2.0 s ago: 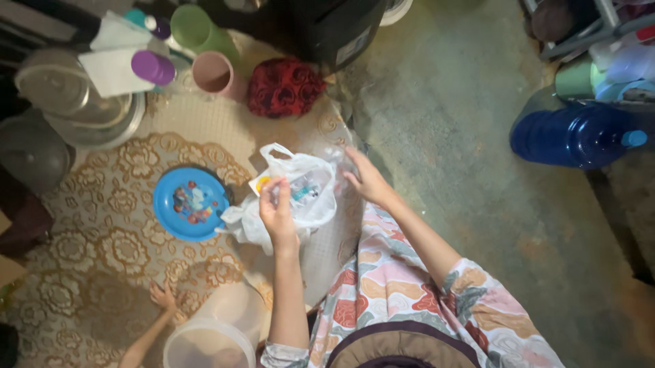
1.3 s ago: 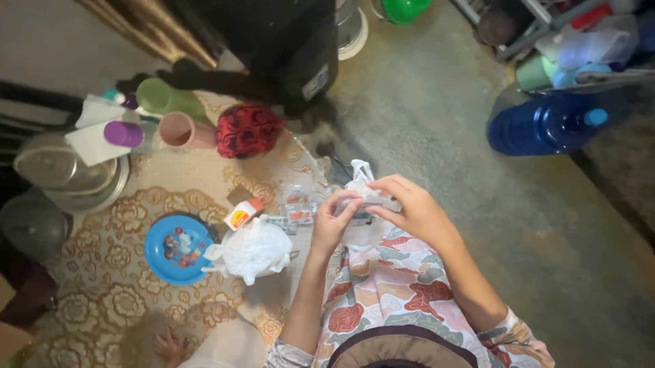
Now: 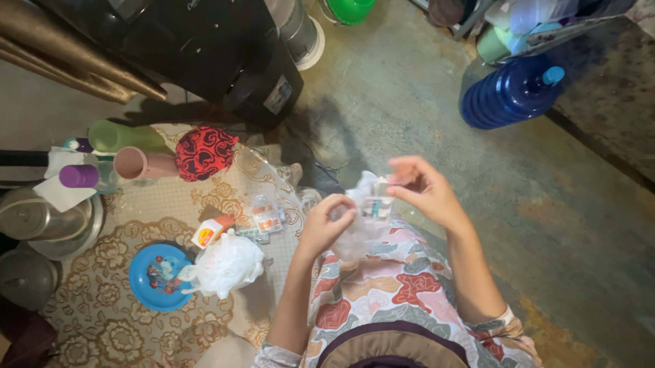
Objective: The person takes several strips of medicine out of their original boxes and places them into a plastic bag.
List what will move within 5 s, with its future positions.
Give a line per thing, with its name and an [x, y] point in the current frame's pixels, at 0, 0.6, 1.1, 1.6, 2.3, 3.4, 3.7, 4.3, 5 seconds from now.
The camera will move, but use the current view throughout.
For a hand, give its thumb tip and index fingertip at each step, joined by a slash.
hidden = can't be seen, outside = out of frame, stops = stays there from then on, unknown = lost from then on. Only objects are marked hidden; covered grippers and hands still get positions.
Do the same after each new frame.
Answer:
white plastic bag: [361, 223] [358, 208] [347, 202] [342, 212] [338, 217] [341, 220] [339, 223] [343, 220] [345, 220]
teal-labelled medicine strip in clear pouch: [377, 206] [381, 173] [343, 179] [343, 190] [340, 199] [348, 202] [353, 207] [359, 212] [363, 214]
left hand: [351, 214]/[350, 208] [341, 200]/[343, 193] [337, 194]/[337, 190] [335, 205]/[334, 202] [325, 206]/[326, 202] [331, 210]/[331, 209] [331, 215]/[328, 213] [336, 225]/[332, 219] [340, 229]/[334, 222]
right hand: [393, 193]/[394, 167] [405, 170]/[411, 165] [378, 191]/[368, 177] [367, 197]/[359, 177] [356, 201]/[356, 193] [373, 202]/[365, 197] [375, 202]/[375, 196] [384, 213]/[388, 198] [388, 217]/[394, 200]

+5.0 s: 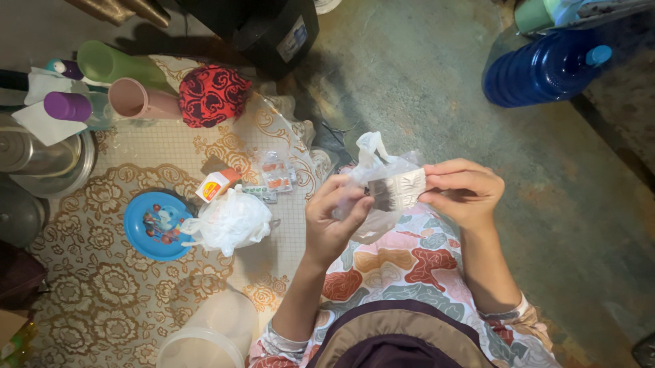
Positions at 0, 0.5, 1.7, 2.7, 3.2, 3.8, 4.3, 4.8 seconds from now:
white plastic bag: [377, 194] [370, 193] [363, 186] [350, 182] [356, 168] [370, 177] [333, 181] [253, 179]
teal-labelled medicine strip in clear pouch: [396, 189] [386, 182] [396, 171] [408, 151] [373, 170] hidden hidden [246, 184]
orange-labelled medicine strip in clear pouch: [275, 175] [275, 175] [275, 175] [275, 175] [275, 175] [275, 175] [275, 175] [298, 170]
left hand: [370, 203]/[364, 195] [362, 192]/[356, 188] [363, 193]/[359, 177] [346, 181]/[324, 160] [332, 185]/[323, 160] [353, 186]/[355, 186] [300, 210]/[296, 191] [243, 199]/[229, 185]
right hand: [421, 195]/[433, 178] [418, 189]/[413, 183] [413, 172]/[422, 163] [418, 162]/[433, 147] [378, 167]/[387, 162] [395, 157]/[396, 141] [366, 156]/[354, 142] [311, 169]/[316, 152]

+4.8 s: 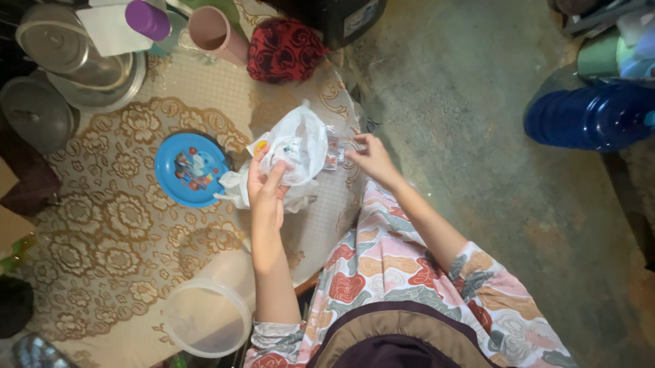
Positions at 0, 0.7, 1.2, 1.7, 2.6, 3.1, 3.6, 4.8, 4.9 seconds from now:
white plastic bag: [297, 146] [290, 153] [345, 161] [326, 155] [283, 154] [300, 158] [349, 157] [422, 126] [429, 130]
orange-labelled medicine strip in clear pouch: [337, 150] [345, 147] [399, 167] [343, 159] [285, 150] [298, 157] hidden hidden hidden
silver medicine strip in clear pouch: hidden hidden hidden hidden [334, 147] [373, 113] hidden hidden hidden
left hand: [282, 164]/[270, 146] [260, 174]/[264, 156] [309, 169]/[315, 149] [341, 169]/[346, 153] [248, 168]/[246, 151] [271, 166]/[269, 149] [342, 162]/[360, 158] [361, 176]/[350, 169] [380, 188]/[368, 182]
right hand: [348, 152]/[356, 137] [362, 138]/[364, 133] [393, 164]/[404, 156] [343, 165]/[342, 163] [334, 157]/[350, 122] [385, 117]/[387, 116] [359, 159]/[364, 155] [457, 137]/[477, 112] [440, 144]/[492, 105]

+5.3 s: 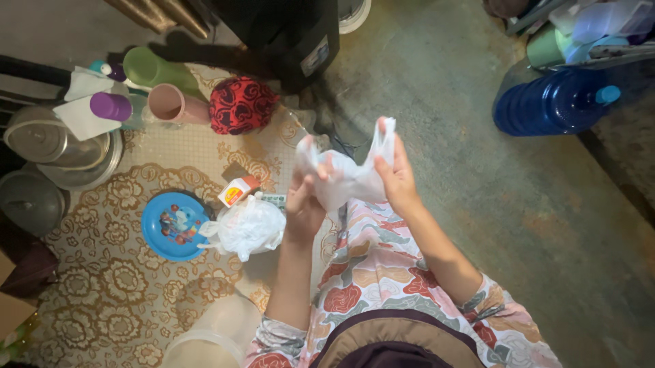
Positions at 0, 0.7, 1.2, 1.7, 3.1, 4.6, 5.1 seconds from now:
white plastic bag: [348, 176] [356, 187] [366, 196] [366, 193] [336, 143] [272, 271] [234, 349]
left hand: [306, 183]/[308, 151] [339, 180]/[346, 178] [346, 207]/[370, 198] [353, 192]/[358, 177] [314, 185]/[320, 173] [252, 314]/[222, 306] outside
right hand: [378, 158]/[389, 125] [370, 190]/[375, 159] [384, 181]/[369, 176] [386, 179]/[371, 172] [375, 150]/[380, 149] [258, 307]/[222, 282] outside

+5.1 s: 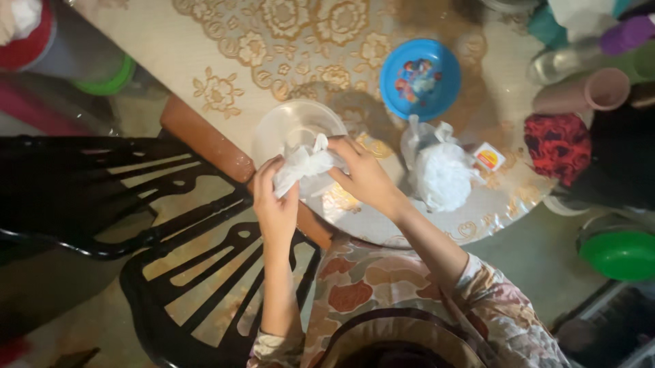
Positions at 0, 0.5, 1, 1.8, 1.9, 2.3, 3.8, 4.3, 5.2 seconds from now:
white plastic bag: [305, 169] [292, 153] stops
green and white blister strip: hidden hidden hidden [449, 162] [449, 163] [443, 166] [301, 141] stops
orange and white medicine box: [488, 157] [488, 157] [488, 157] [488, 157] [488, 157] [488, 157] [488, 157] [488, 157] [466, 135]
white plastic bag: [443, 176] [443, 176] [443, 176] [443, 176] [443, 176] [443, 176] [443, 176] [410, 135] [411, 137]
left hand: [294, 179]/[281, 162] [288, 168]/[234, 153] [446, 188]/[453, 177] [444, 181]/[448, 167] [452, 192]/[453, 184] [444, 184]/[444, 174] [368, 179]/[373, 166] [396, 146]/[403, 131] [451, 145]/[456, 119]
right hand: [329, 170]/[326, 145] [315, 167]/[318, 127] [469, 167]/[477, 160] [452, 182]/[467, 170] [460, 179]/[472, 166] [456, 187]/[455, 179] [398, 158]/[397, 138] [404, 159]/[417, 133] [466, 151]/[487, 133]

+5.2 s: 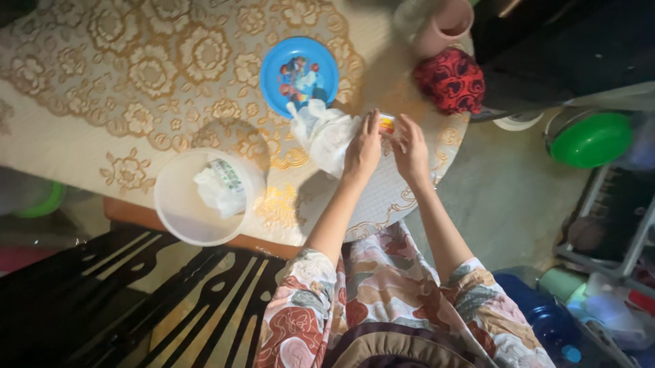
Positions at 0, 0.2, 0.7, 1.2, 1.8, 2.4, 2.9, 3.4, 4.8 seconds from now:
orange and white medicine box: [386, 125] [391, 125] [400, 134] stops
white plastic bag: [336, 143] [336, 143] [339, 143] [357, 179] [359, 195] [351, 206] [353, 206] [343, 206] [345, 198]
left hand: [378, 136]/[374, 110] [380, 136]/[379, 111] [336, 152]/[335, 142] [331, 186]/[328, 181] [356, 210]/[354, 205] [343, 225]/[328, 198] [332, 211]/[330, 203] [307, 210]/[309, 206] [315, 232]/[332, 217]
right hand: [394, 138]/[405, 116] [397, 137]/[406, 113] [350, 162]/[347, 146] [389, 176]/[383, 169] [374, 211]/[368, 187] [381, 203]/[382, 195] [375, 211]/[372, 199] [368, 230]/[374, 216] [347, 207]/[358, 195]

